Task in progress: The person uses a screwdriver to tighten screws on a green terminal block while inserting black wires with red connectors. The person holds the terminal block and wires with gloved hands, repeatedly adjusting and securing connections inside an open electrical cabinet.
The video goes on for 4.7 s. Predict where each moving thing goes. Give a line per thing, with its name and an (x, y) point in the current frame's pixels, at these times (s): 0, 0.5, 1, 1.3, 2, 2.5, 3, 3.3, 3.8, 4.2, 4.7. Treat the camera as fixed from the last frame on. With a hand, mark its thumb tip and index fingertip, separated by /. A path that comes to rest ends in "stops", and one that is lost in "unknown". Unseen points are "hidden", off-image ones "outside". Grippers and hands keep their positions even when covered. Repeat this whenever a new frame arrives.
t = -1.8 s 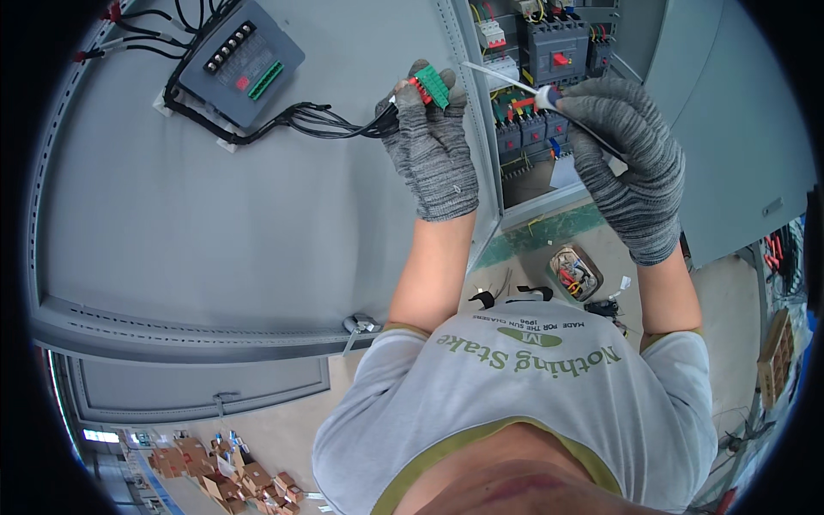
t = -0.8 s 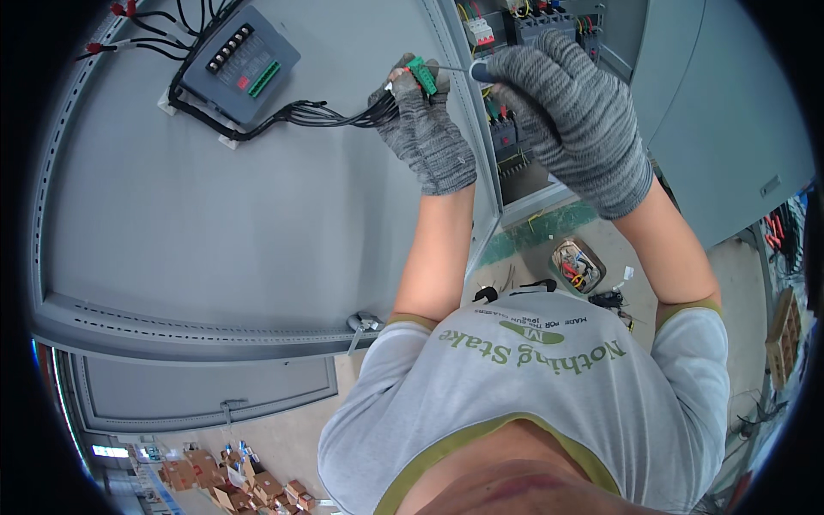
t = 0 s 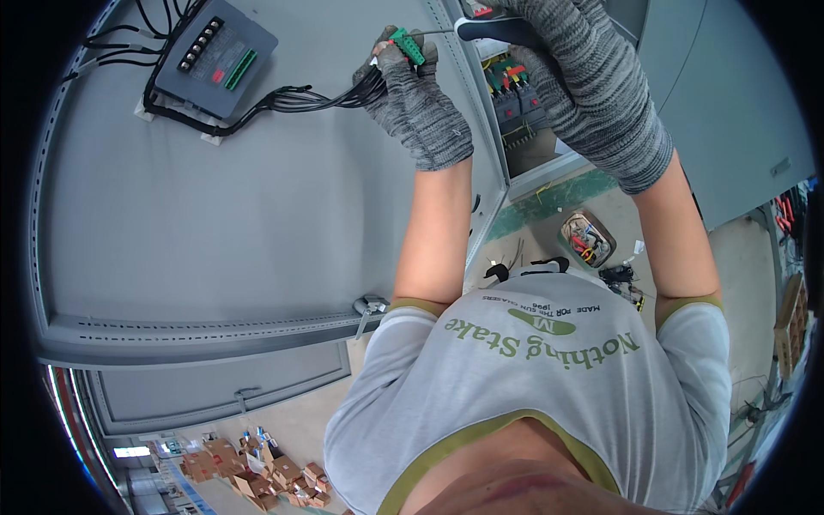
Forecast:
blue and white screwdriver: (471, 30) (483, 39) (472, 49) (486, 50) (460, 47) (479, 74) (465, 72) (478, 87) (467, 76) (480, 88) (471, 64)
green terminal block: (408, 48) (410, 48) (413, 51) (410, 54) (415, 55) (409, 53) (408, 61) stops
left hand: (385, 45)/(390, 37) (388, 47)/(390, 42) (393, 49)/(387, 50) (393, 52)/(385, 50) (385, 49)/(411, 37) (389, 48)/(397, 50) (390, 53)/(390, 57) (389, 58)/(397, 56) (387, 56)/(386, 57) (390, 57)/(399, 52) (371, 62)/(396, 46)
right hand: (516, 30)/outside (510, 50)/(520, 19) (517, 76)/(502, 51) (509, 53)/(487, 44) (506, 55)/(454, 35) (484, 77)/(454, 50) (511, 100)/(454, 64) (474, 94)/(443, 50) (494, 99)/(442, 57) (473, 96)/(445, 74) (515, 93)/(455, 55)

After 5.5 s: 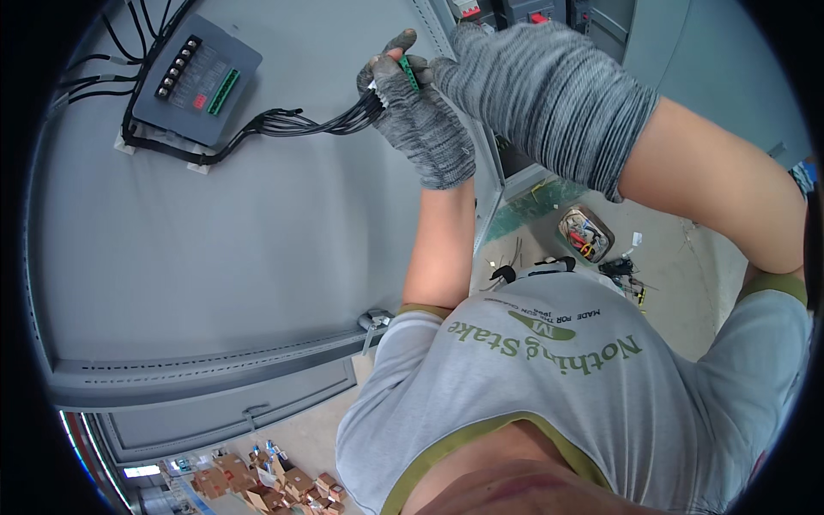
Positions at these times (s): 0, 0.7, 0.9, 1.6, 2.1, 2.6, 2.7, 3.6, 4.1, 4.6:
blue and white screwdriver: (482, 86) (491, 97) (486, 80) hidden hidden (486, 104) (493, 98) (475, 84) (466, 78) (505, 93)
green terminal block: (408, 72) (414, 73) (411, 76) (420, 55) (401, 65) (413, 62) stops
black wire bundle with red connectors: (344, 124) (350, 124) (348, 128) (348, 106) (339, 111) (351, 113) (349, 116) (349, 120) (345, 128) (352, 126)
left hand: (378, 61)/(400, 54) (376, 65)/(395, 57) (366, 72)/(395, 60) (393, 44)/(415, 35) (377, 52)/(395, 40) (373, 61)/(401, 40) (369, 63)/(396, 44) (378, 59)/(400, 50) (381, 58)/(401, 54) (373, 67)/(397, 52)
right hand: (496, 91)/(448, 68) (494, 107)/(465, 75) (516, 109)/(475, 68) (513, 86)/(449, 48) (427, 116)/(404, 85) (484, 101)/(452, 97) (499, 99)/(468, 81) (509, 106)/(455, 70) (494, 93)/(455, 71) (504, 104)/(476, 75)

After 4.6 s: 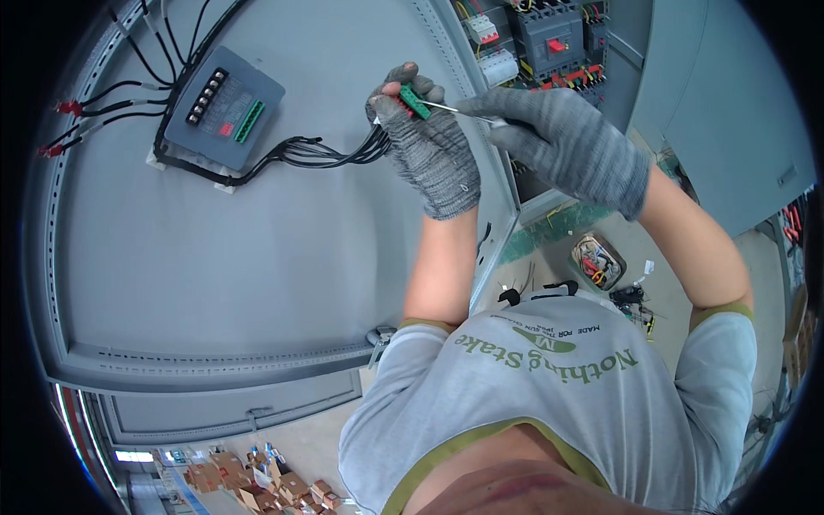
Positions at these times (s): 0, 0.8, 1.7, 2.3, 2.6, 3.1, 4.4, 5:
blue and white screwdriver: (497, 124) hidden (486, 119) (474, 117) (467, 116) (478, 140) (369, 47) (359, 56)
green terminal block: (415, 102) (406, 106) (411, 100) (413, 89) (408, 91) (402, 89) (326, 74) (318, 87)
black wire bundle with red connectors: (359, 154) (350, 163) (356, 155) (358, 144) (354, 148) (353, 151) (348, 133) (343, 143)
left hand: (377, 101)/(399, 86) (381, 101)/(397, 85) (367, 109)/(396, 88) (370, 103)/(389, 84) (375, 95)/(394, 80) (366, 102)/(387, 79) (329, 131)/(328, 131) (329, 133)/(322, 133)
right hand: (495, 134)/(470, 107) (508, 130)/(441, 94) (503, 143)/(470, 106) (501, 137)/(437, 101) (464, 126)/(433, 102) (482, 121)/(443, 116) (340, 63)/(334, 72) (330, 79)/(328, 81)

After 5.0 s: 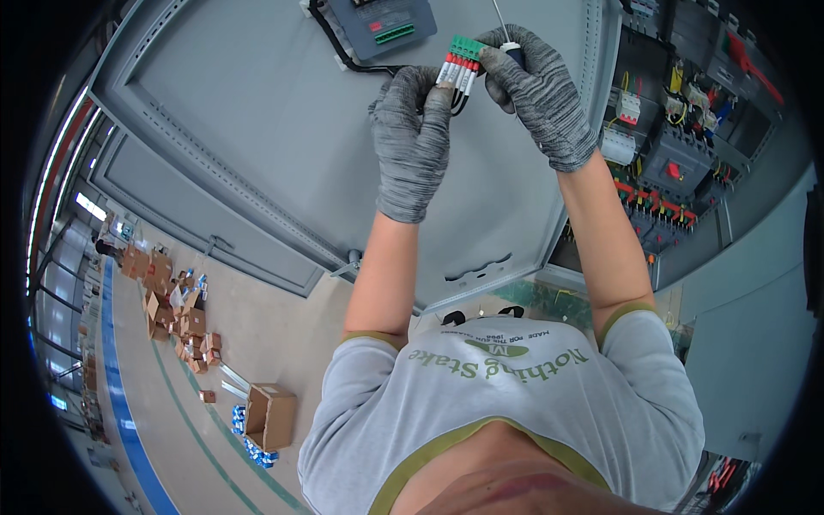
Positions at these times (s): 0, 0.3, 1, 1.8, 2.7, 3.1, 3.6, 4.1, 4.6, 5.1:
blue and white screwdriver: (512, 51) (501, 58) (502, 57) (545, 85) (590, 128) (576, 110) (562, 103) (551, 97) (556, 102) (556, 95)
green terminal block: (467, 49) (457, 57) (458, 57) (508, 66) (515, 83) stops
black wire bundle with red connectors: (453, 100) (445, 102) (442, 99) (469, 86) (470, 94) (486, 95) stops
left hand: (449, 86)/(444, 82) (456, 97)/(450, 87) (460, 104)/(454, 94) (494, 81)/(494, 52) (515, 109)/(511, 65) (521, 112)/(504, 63) (520, 110)/(501, 66) stops
right hand: (480, 50)/(478, 51) (471, 61)/(469, 60) (470, 60)/(468, 60) (525, 69)/(516, 76) (611, 155)/(611, 125) (605, 133)/(601, 102) (575, 114)/(580, 98) (589, 120)/(572, 97) (584, 123)/(578, 101) (585, 99)/(589, 106)

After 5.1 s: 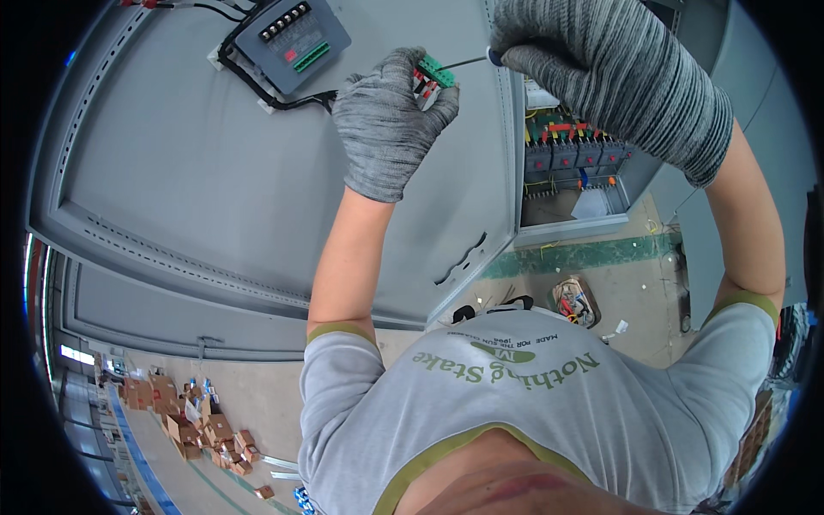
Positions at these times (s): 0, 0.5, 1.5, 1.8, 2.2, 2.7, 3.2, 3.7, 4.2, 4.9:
blue and white screwdriver: (500, 55) (482, 57) (482, 66) (453, 65) (461, 36) (457, 47) (481, 31) (478, 33) (470, 46) (471, 38)
left hand: (453, 89)/(421, 60) (449, 89)/(416, 58) (447, 94)/(417, 55) (441, 102)/(409, 66) (458, 90)/(423, 57) (447, 99)/(413, 65) (459, 96)/(428, 60) (459, 99)/(429, 64) (450, 101)/(420, 65) (452, 98)/(419, 61)
right hand: (529, 49)/(533, 55) (530, 69)/(529, 62) (501, 78)/(494, 53) (476, 74)/(470, 40) outside outside (526, 10)/outside (508, 32)/outside outside (496, 30)/outside

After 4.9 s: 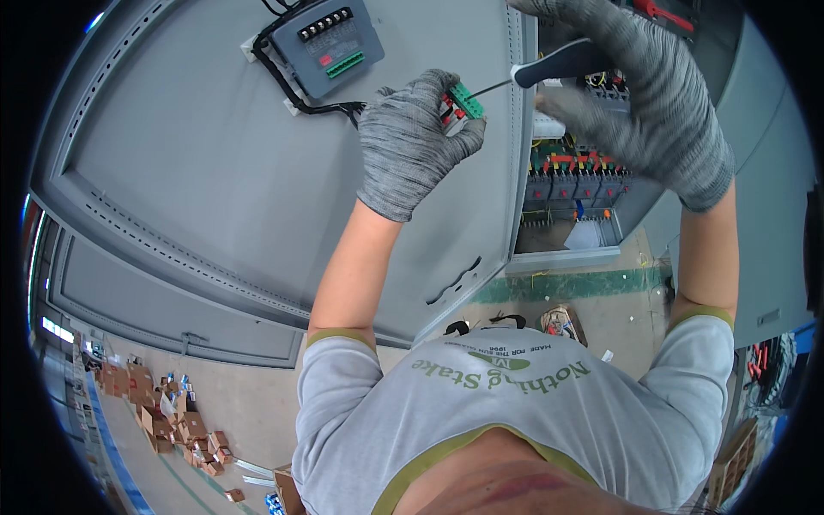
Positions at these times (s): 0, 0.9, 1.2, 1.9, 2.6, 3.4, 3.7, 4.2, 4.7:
blue and white screwdriver: (523, 76) (503, 115) (503, 155) (497, 168) (504, 172) (504, 176) (505, 179) (504, 182) (497, 180)
green terminal block: (466, 102) (467, 100) (475, 92) (469, 98) (471, 114) (474, 112) (469, 118) stops
black wire bundle with red connectors: (445, 120) (440, 131) (418, 141) (411, 142) (418, 141) (435, 119) (435, 122) (440, 122) (414, 133)
left hand: (478, 124)/(452, 84) (477, 135)/(454, 82) (418, 173)/(378, 147) (434, 157)/(427, 151) (427, 156)/(425, 149) (429, 158)/(439, 132) (428, 161)/(441, 132) (429, 171)/(450, 139) (414, 170)/(426, 137)
right hand: (547, 73)/outside (468, 112)/(467, 108) (475, 98)/(473, 110) (471, 103)/(471, 120) (470, 104)/(475, 129) (476, 94)/(479, 120) (470, 101)/(477, 126) stops

